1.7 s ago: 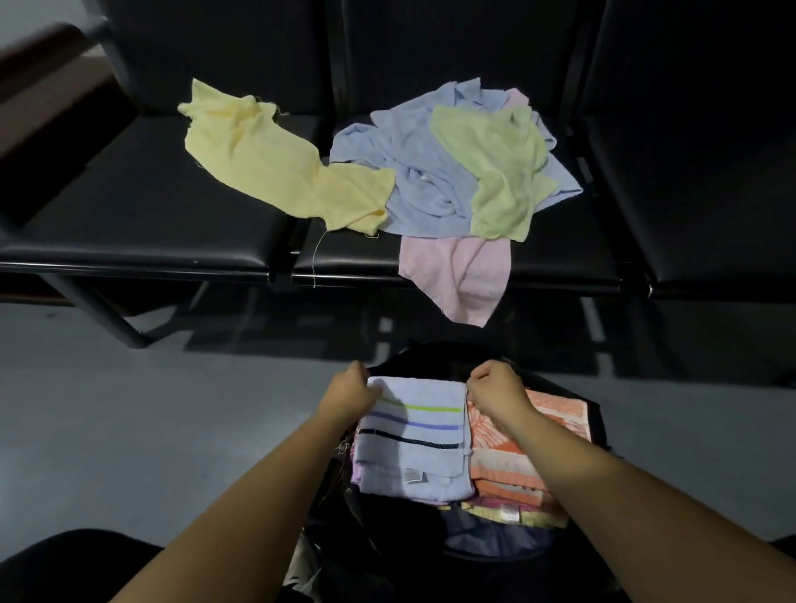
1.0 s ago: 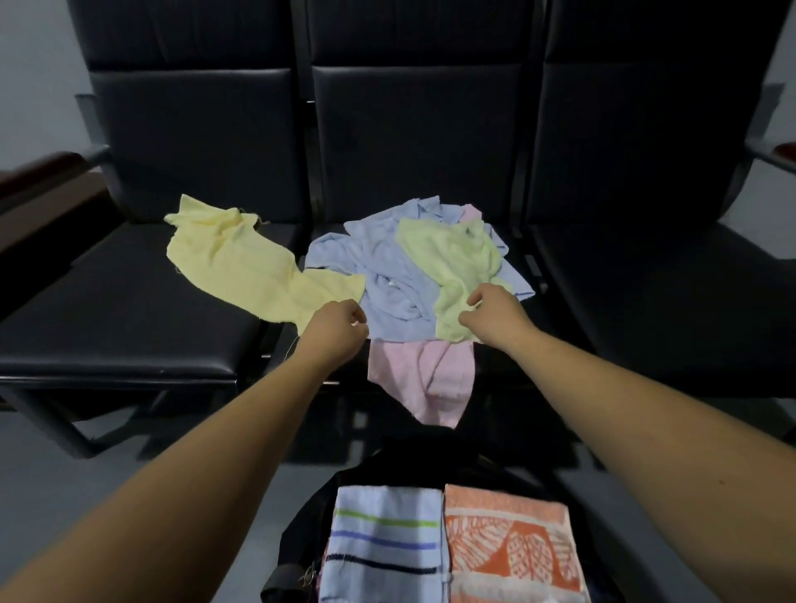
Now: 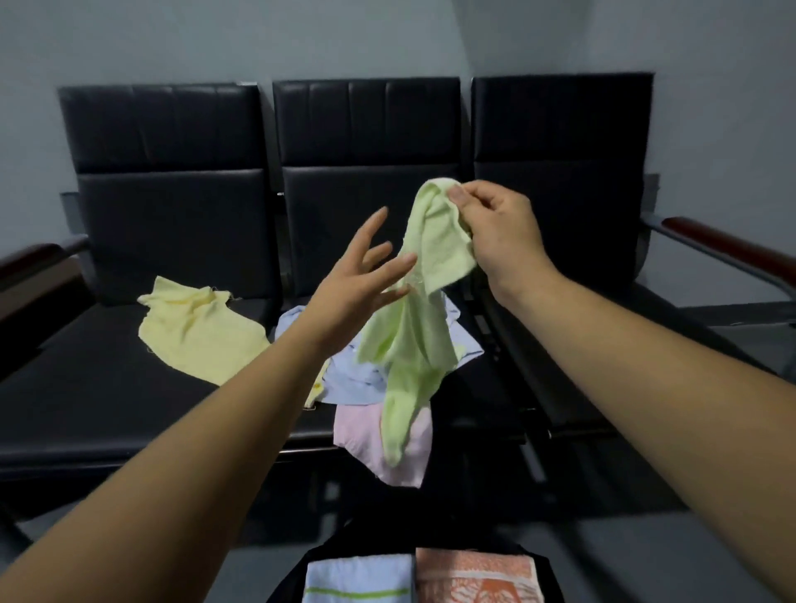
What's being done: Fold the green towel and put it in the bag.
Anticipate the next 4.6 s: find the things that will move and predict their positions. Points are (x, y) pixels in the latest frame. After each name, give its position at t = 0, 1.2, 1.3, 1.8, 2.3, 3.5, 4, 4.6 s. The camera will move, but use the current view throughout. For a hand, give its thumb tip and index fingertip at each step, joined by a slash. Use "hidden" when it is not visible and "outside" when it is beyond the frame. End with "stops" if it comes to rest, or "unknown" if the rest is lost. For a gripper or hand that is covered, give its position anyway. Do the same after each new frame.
light green towel: (419, 311) (459, 437) (470, 451) (400, 442) (422, 454) (409, 462) (429, 376) (432, 414)
left hand: (415, 262)/(396, 217) (432, 192)/(451, 190) (422, 148)/(452, 179) (231, 155)/(246, 164) (260, 220)/(302, 204) (403, 311)/(400, 322) (342, 3)/(336, 23) (353, 109)/(346, 122)
right hand: (449, 192)/(437, 210) (473, 110)/(464, 121) (451, 138)/(446, 151) (551, 369)/(557, 364) (553, 228)/(558, 235) (456, 180)/(452, 204) (609, 15)/(587, 19) (527, 140)/(508, 142)

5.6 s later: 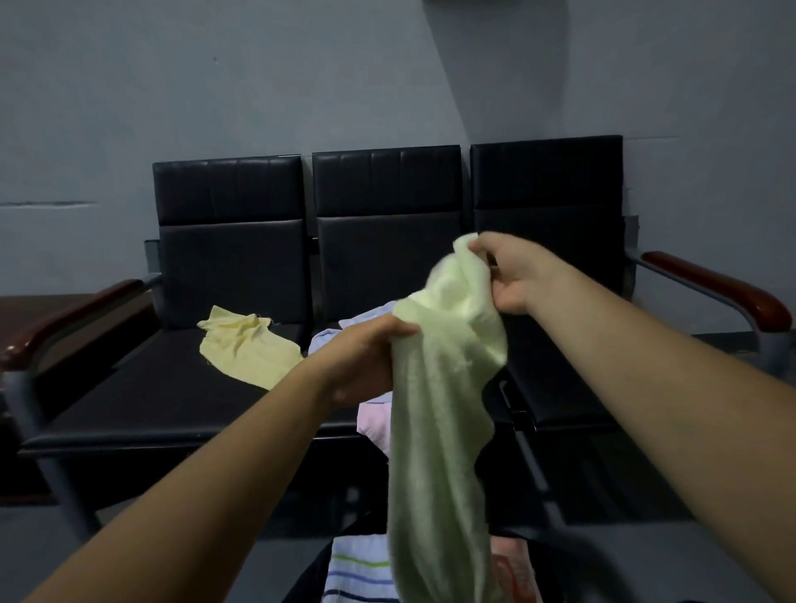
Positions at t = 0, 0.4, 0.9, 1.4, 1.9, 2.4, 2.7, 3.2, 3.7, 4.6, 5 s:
light green towel: (442, 416) (434, 433) (443, 392) (425, 432) (423, 391) (434, 414) (427, 396) (429, 385) (429, 403) (436, 430) (440, 446)
left hand: (422, 334)/(445, 335) (391, 290)/(420, 295) (419, 363)/(427, 368) (402, 313)/(427, 312) (369, 330)/(374, 343) (376, 319)/(382, 324) (374, 328)/(381, 319) (377, 314)/(383, 303) (427, 379)/(420, 368) (405, 399)/(394, 383) (414, 421)/(402, 380)
right hand: (459, 246)/(454, 254) (455, 311)/(432, 343) (440, 278)/(431, 289) (445, 332)/(432, 334) (449, 313)/(445, 315) (472, 301)/(465, 307) (470, 304)/(459, 306) (461, 301)/(463, 283) (444, 316)/(453, 284) (464, 380)/(463, 358) (458, 418)/(448, 386)

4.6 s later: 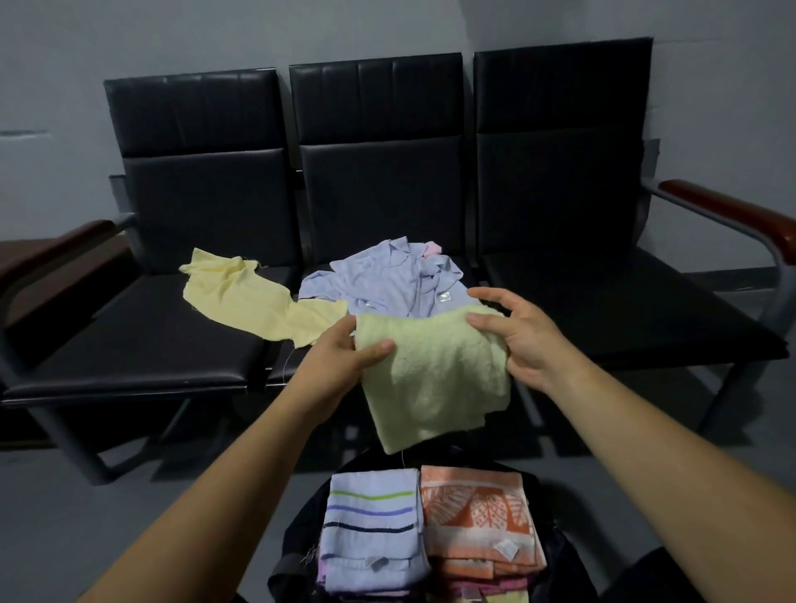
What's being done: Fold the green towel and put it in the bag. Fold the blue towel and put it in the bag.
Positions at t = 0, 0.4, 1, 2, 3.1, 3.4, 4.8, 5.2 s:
light green towel: (433, 373) (438, 389) (450, 372) (475, 505) (476, 487) stops
light blue towel: (391, 279) (391, 279) (391, 279) (391, 279) (391, 279) (376, 281) (403, 281) (426, 293)
left hand: (399, 341)/(386, 325) (408, 365)/(395, 321) (402, 339)/(389, 346) (442, 481)/(422, 475) (351, 337)/(349, 325) (359, 341)/(359, 336) (352, 133)/(347, 151) (370, 143)/(373, 160)
right hand: (464, 320)/(464, 297) (458, 361)/(446, 327) (489, 332)/(483, 328) (505, 479)/(511, 472) (420, 330)/(426, 316) (407, 326)/(405, 325) (521, 247)/(531, 250) (434, 106)/(428, 103)

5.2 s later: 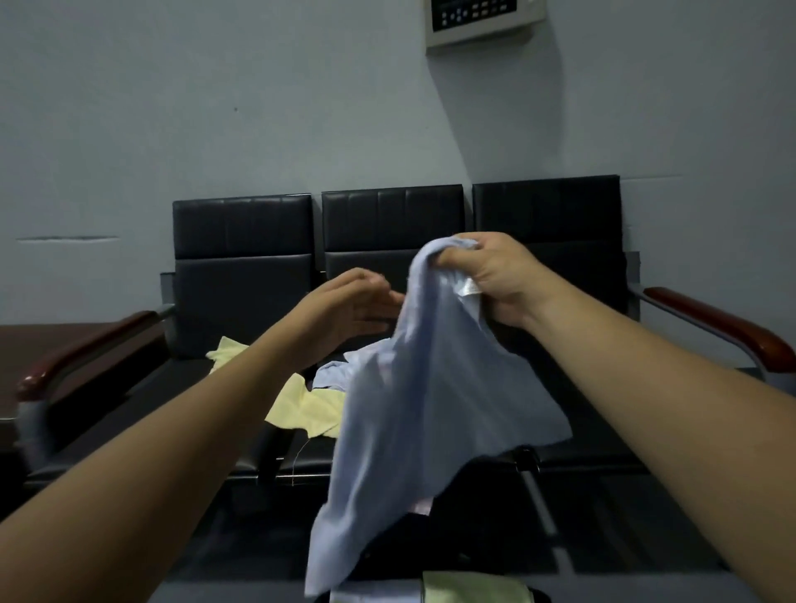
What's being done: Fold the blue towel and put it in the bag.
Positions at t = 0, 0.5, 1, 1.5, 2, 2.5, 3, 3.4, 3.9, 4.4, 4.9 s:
light blue towel: (425, 404) (385, 421) (400, 423) (450, 441) (427, 467) (417, 457) (422, 450) (406, 463) (417, 432) (409, 402) (433, 436)
left hand: (386, 288)/(388, 296) (375, 259)/(374, 269) (336, 273)/(332, 289) (426, 355)/(421, 346) (396, 352)/(394, 364) (346, 358)/(339, 364) (351, 353)/(361, 353) (401, 332)/(397, 334) (384, 368)/(378, 377) (378, 272)/(375, 261) (399, 276)/(398, 285)
right hand: (432, 265)/(428, 264) (397, 340)/(401, 334) (457, 344)/(465, 350) (426, 326)/(425, 330) (482, 404)/(494, 401) (496, 350)/(504, 355) (512, 315)/(508, 304) (399, 343)/(408, 349) (442, 309)/(445, 323) (473, 260)/(468, 256) (439, 286)/(436, 294)

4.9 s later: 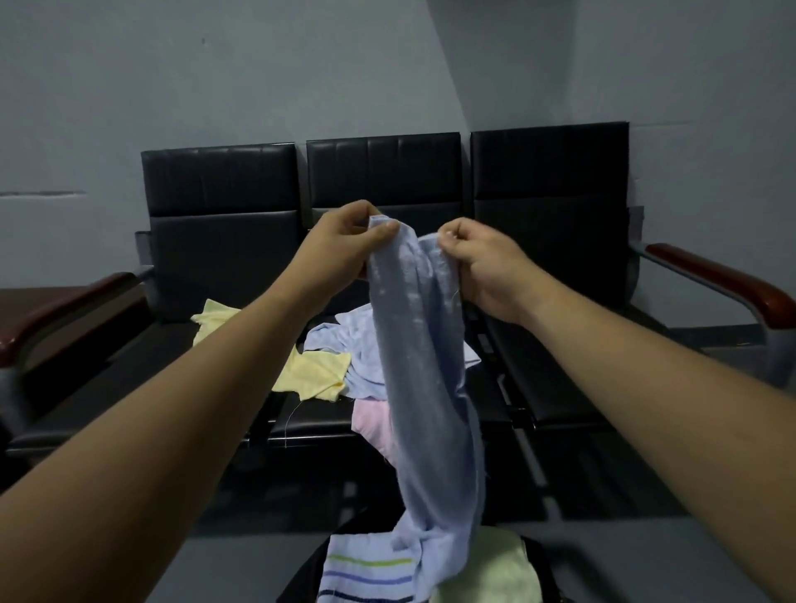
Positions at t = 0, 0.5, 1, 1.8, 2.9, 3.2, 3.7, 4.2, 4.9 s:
light blue towel: (430, 398) (429, 380) (441, 381) (408, 429) (420, 420) (404, 416) stops
left hand: (393, 223)/(392, 234) (427, 363)/(416, 354) (443, 417)/(440, 408) (381, 334)/(401, 338) (375, 338)/(390, 349) (371, 328)/(369, 355) (363, 355)/(372, 345) (371, 346)/(370, 344) (396, 356)/(399, 347)
right hand: (438, 236)/(435, 244) (439, 219)/(426, 222) (458, 239)/(448, 242) (423, 384)/(413, 395) (452, 339)/(431, 343) (433, 363)/(427, 363) (443, 355)/(434, 349) (442, 343)/(435, 337) (395, 386)/(402, 335)

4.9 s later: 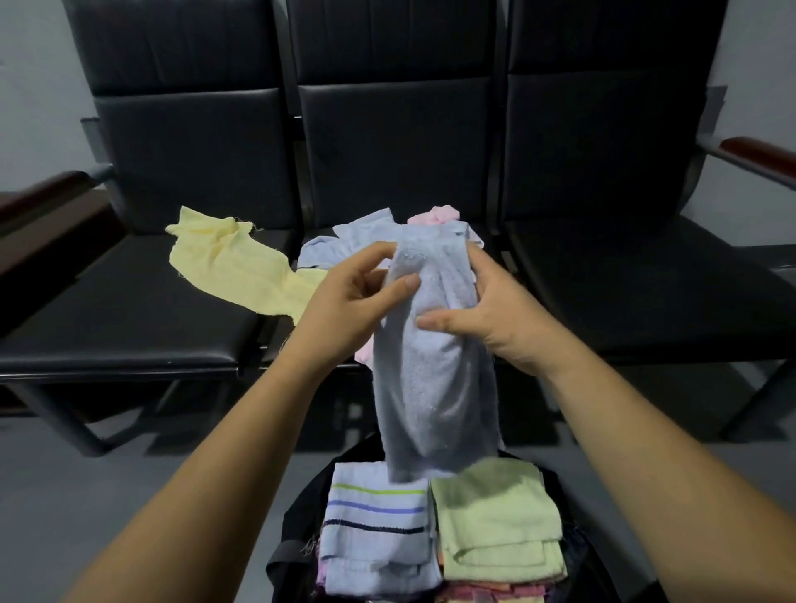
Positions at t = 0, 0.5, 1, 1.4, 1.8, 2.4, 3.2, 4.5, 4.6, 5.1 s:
light blue towel: (434, 358) (449, 353) (450, 355) (447, 349) (446, 348) (473, 363) (498, 517) (486, 468) stops
light blue towel: (368, 239) (368, 239) (368, 239) (368, 239) (368, 239) (368, 239) (368, 239) (368, 239) (368, 239) (418, 171)
left hand: (415, 278)/(419, 264) (425, 305)/(435, 302) (400, 319)/(402, 290) (404, 315)/(402, 301) (399, 306)/(397, 296) (411, 314)/(421, 296) (455, 502)/(445, 459) (366, 316)/(365, 299) (367, 318)/(367, 312) (386, 212)/(380, 209)
right hand: (414, 319)/(422, 248) (477, 255)/(462, 267) (469, 299)/(496, 243) (479, 290)/(468, 273) (485, 327)/(478, 308) (516, 312)/(508, 311) (519, 486)/(535, 479) (408, 319)/(412, 291) (411, 321)/(415, 307) (453, 175)/(450, 182)

